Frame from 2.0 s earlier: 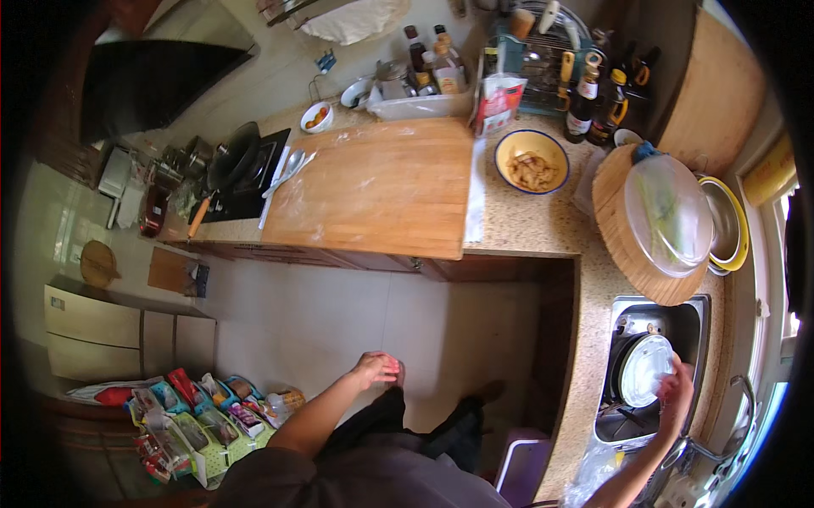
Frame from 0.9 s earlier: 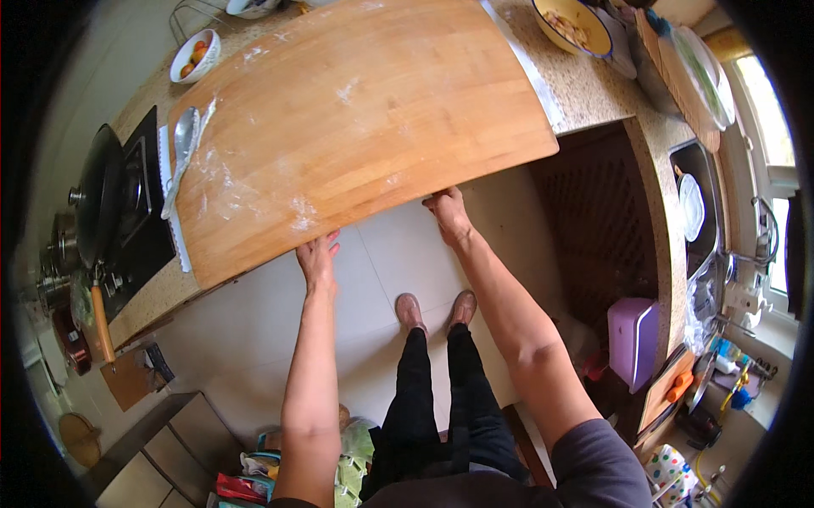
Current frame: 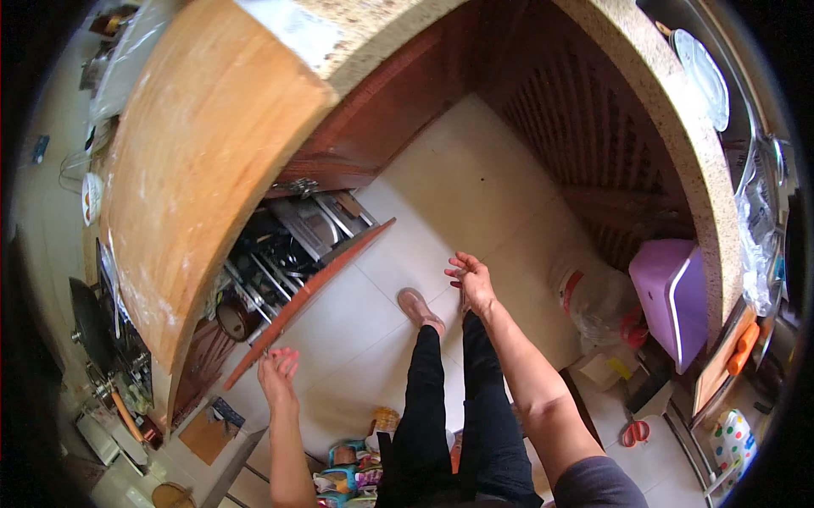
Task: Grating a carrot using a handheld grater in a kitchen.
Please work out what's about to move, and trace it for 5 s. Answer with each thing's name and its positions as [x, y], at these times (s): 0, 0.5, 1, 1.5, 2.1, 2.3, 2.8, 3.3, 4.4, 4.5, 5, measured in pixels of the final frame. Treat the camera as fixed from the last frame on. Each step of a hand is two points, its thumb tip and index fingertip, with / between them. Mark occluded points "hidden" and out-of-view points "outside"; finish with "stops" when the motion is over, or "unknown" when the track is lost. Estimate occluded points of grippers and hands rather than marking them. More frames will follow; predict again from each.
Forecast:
red-brown wooden drawer: [309, 295] [343, 335] [344, 352] [352, 355] [358, 328] [337, 326] [314, 309] [314, 487] hidden hidden hidden
white handheld grater: hidden hidden [340, 243] [339, 238] [409, 196] [451, 225] [594, 331] [675, 370] [720, 331] [717, 329] [723, 345]
peeled carrot: hidden hidden hidden hidden hidden hidden [752, 331] [752, 331] [740, 321] [741, 320] [740, 362]
left hand: [266, 353]/[276, 353] [286, 407]/[296, 403] [278, 403]/[286, 401] [275, 403]/[282, 401] [296, 401]/[306, 398] [298, 385]/[309, 382] [295, 323]/[325, 317] [629, 410]/[646, 355] [707, 342]/[715, 305] [703, 339]/[711, 303] [708, 350]/[712, 324]
right hand: [455, 271]/[455, 253] [389, 238]/[386, 237] [358, 259]/[359, 254] [357, 253]/[355, 250] [447, 210]/[445, 205] [499, 273]/[493, 270] [560, 403]/[554, 396] [657, 416]/[645, 410] [729, 329]/[744, 323] [731, 328]/[744, 322] [729, 366]/[744, 355]

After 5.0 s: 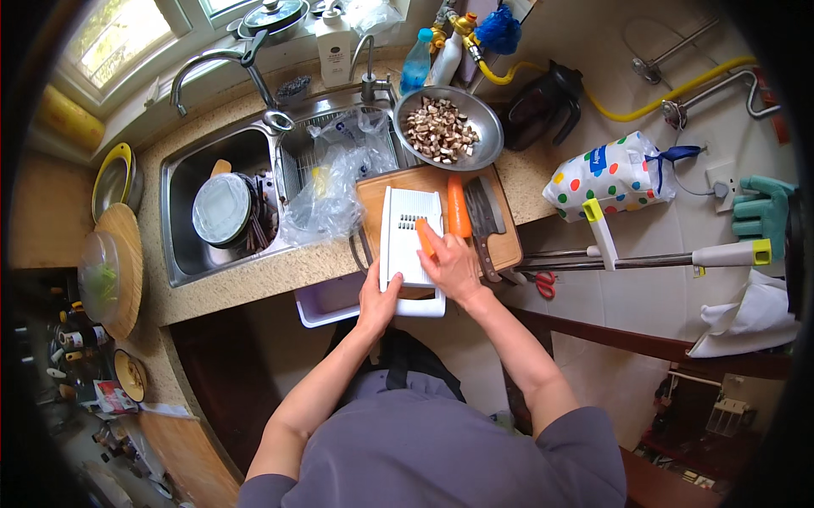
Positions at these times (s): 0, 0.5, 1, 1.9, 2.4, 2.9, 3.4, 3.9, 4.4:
white handheld grater: [412, 248] [421, 248] [413, 247] [424, 258] [427, 263] [419, 264] [417, 268] [416, 265] [424, 269]
peeled carrot: [426, 237] [431, 251] [417, 211] [423, 206] [428, 199] [418, 219] [422, 269] [417, 207] [441, 204]
left hand: [397, 276]/[385, 259] [405, 274]/[400, 261] [398, 271]/[392, 257] [407, 281]/[400, 264] [408, 282]/[402, 264] [407, 284]/[399, 265] [405, 289]/[397, 273] [401, 284]/[394, 268] [409, 291]/[398, 271]
right hand: [423, 253]/[429, 224] [428, 262]/[432, 233] [411, 212]/[412, 196] [422, 212]/[426, 197] [422, 200]/[424, 190] [419, 212]/[423, 218] [423, 268]/[424, 256] [414, 204]/[419, 201] [444, 203]/[442, 193]

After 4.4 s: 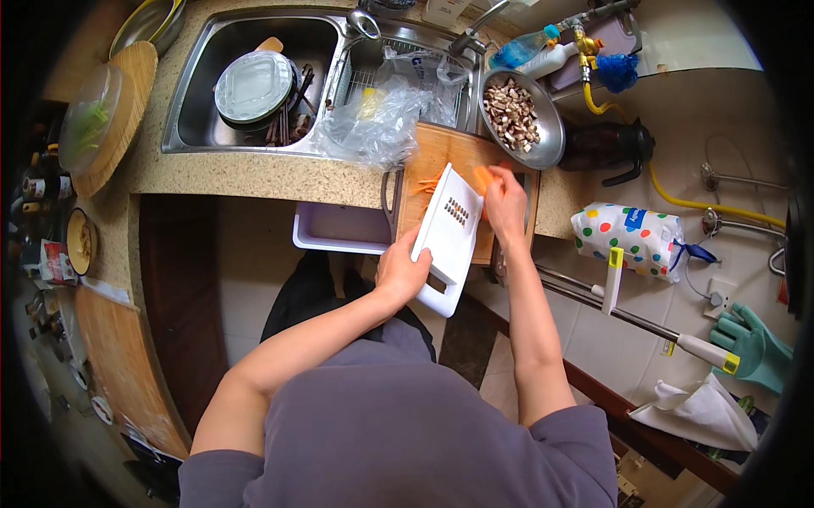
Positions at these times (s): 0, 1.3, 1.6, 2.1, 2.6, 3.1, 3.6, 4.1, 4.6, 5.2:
peeled carrot: [485, 182] [455, 234] [481, 173] [468, 192] [465, 199] [456, 224] [455, 236] [456, 220] [469, 180] [455, 228]
right hand: [490, 182]/[489, 172] [463, 224]/[470, 221] [474, 171]/[481, 175] [472, 179]/[477, 184] [464, 192]/[470, 195] [458, 215]/[464, 219] [463, 225]/[466, 227] [455, 217]/[461, 223] [467, 177]/[477, 175] [453, 227]/[458, 229]

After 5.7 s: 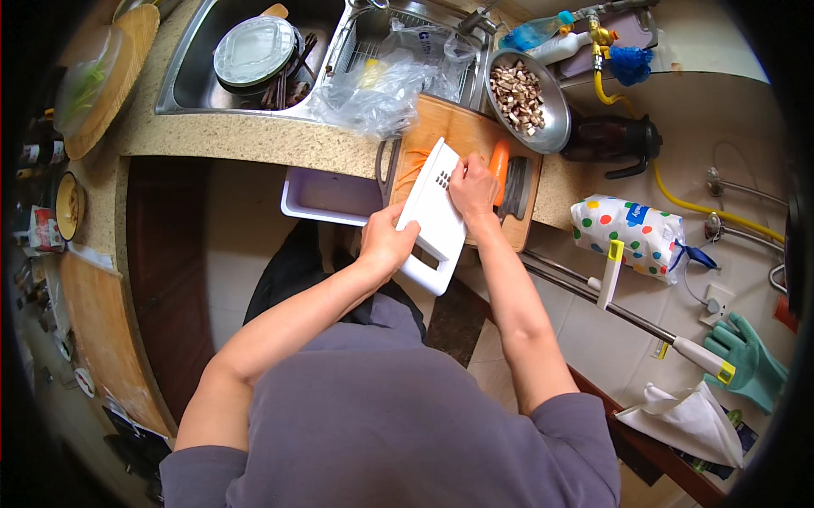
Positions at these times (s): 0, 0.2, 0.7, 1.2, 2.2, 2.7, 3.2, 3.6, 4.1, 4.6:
white handheld grater: [434, 213] [434, 219] [440, 198] [473, 175] [456, 175] [452, 184] [445, 183] stops
peeled carrot: [462, 169] [470, 157] [477, 179] [494, 173] [468, 173] [476, 152] [465, 162] [468, 156] [465, 165] [471, 155]
left hand: [413, 224]/[408, 206] [411, 227]/[407, 210] [421, 195]/[415, 184] [477, 122]/[468, 135] [454, 180]/[445, 146] [440, 178]/[433, 150] [433, 168]/[427, 151] [432, 173]/[426, 153] stops
right hand: [459, 164]/[463, 168] [466, 152]/[472, 154] [480, 172]/[481, 170] [500, 160]/[494, 161] [486, 165]/[487, 157] [486, 146]/[483, 146] [468, 159]/[464, 162] [472, 146]/[473, 152] [466, 164]/[468, 162] [475, 153]/[474, 155]

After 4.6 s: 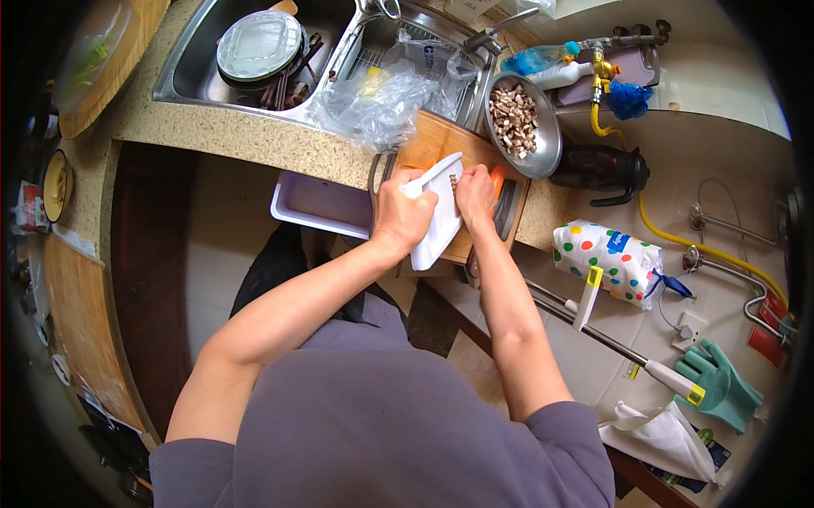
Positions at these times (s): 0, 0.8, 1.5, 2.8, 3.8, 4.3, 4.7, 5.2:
peeled carrot: [466, 174] [466, 186] hidden [467, 199] [466, 203] [459, 221] [456, 220] [453, 215]
right hand: [469, 173]/[468, 175] [465, 186]/[471, 178] [466, 174]/[470, 170] [472, 208]/[473, 200] [472, 207]/[477, 202] [461, 219]/[463, 215] [456, 224]/[459, 215] [455, 222]/[457, 213]

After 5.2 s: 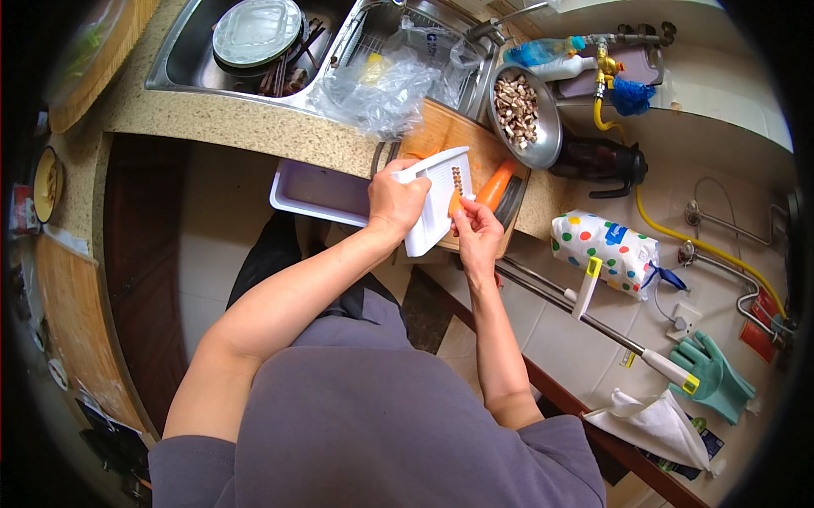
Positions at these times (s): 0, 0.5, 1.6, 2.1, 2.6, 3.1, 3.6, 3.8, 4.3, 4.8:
peeled carrot: [454, 203] [458, 196] [456, 203] [456, 195] [461, 186] [467, 186] [449, 212] [449, 209] [450, 204] [453, 199]
right hand: [457, 210]/[458, 201] [457, 199]/[460, 192] [458, 211]/[458, 206] [459, 199]/[460, 195] [464, 191]/[466, 188] [466, 189]/[468, 179] [454, 223]/[455, 209] [453, 221]/[456, 208] [453, 210]/[456, 201] [454, 203]/[457, 200]

